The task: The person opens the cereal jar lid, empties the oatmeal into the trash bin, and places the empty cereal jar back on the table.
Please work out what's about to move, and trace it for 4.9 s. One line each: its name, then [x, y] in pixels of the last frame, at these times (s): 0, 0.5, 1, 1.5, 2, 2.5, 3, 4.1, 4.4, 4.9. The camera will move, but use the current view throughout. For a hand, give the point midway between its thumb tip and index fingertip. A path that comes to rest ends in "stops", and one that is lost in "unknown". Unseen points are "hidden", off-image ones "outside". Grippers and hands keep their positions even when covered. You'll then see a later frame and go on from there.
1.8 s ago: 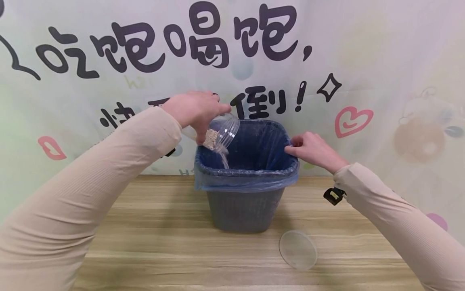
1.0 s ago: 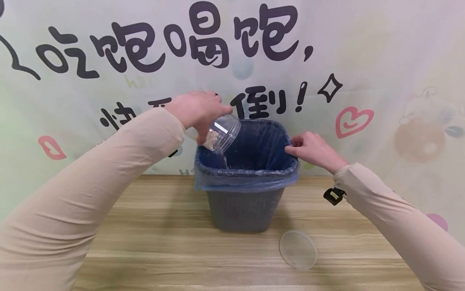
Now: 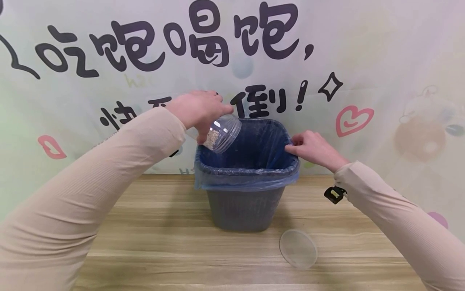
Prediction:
left hand: [214, 127] [214, 128] [216, 129] [216, 129] [217, 130] [217, 129] [219, 130] [219, 127] [221, 120] [223, 121]

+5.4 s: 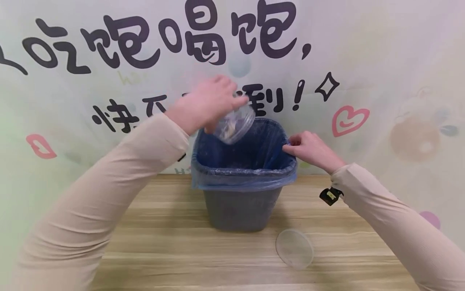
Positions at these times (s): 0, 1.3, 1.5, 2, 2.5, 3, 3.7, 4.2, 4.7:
clear plastic cereal jar: [230, 119] [228, 133] [227, 129] [216, 126] [206, 116] [192, 120] [186, 122] [182, 124] [179, 128]
left hand: [227, 113] [228, 121] [227, 120] [214, 121] [203, 115] [192, 121] [184, 125] [176, 127] [173, 131]

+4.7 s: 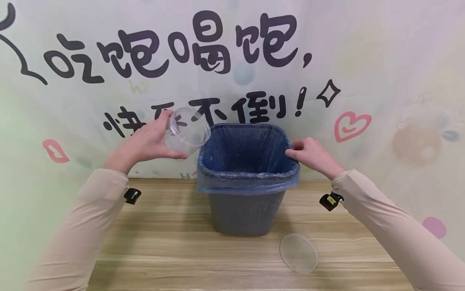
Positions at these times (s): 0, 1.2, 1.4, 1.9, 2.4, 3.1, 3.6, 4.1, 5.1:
clear plastic cereal jar: [186, 133] [175, 160] [175, 164] [177, 176] [179, 183] [183, 191] [185, 196] [186, 200] [189, 217]
left hand: [180, 136] [171, 161] [171, 166] [173, 178] [176, 185] [180, 192] [182, 197] [183, 201] [185, 216]
right hand: [293, 154] [292, 155] [292, 155] [289, 155] [292, 152] [299, 157] [304, 171] [305, 180] [305, 191]

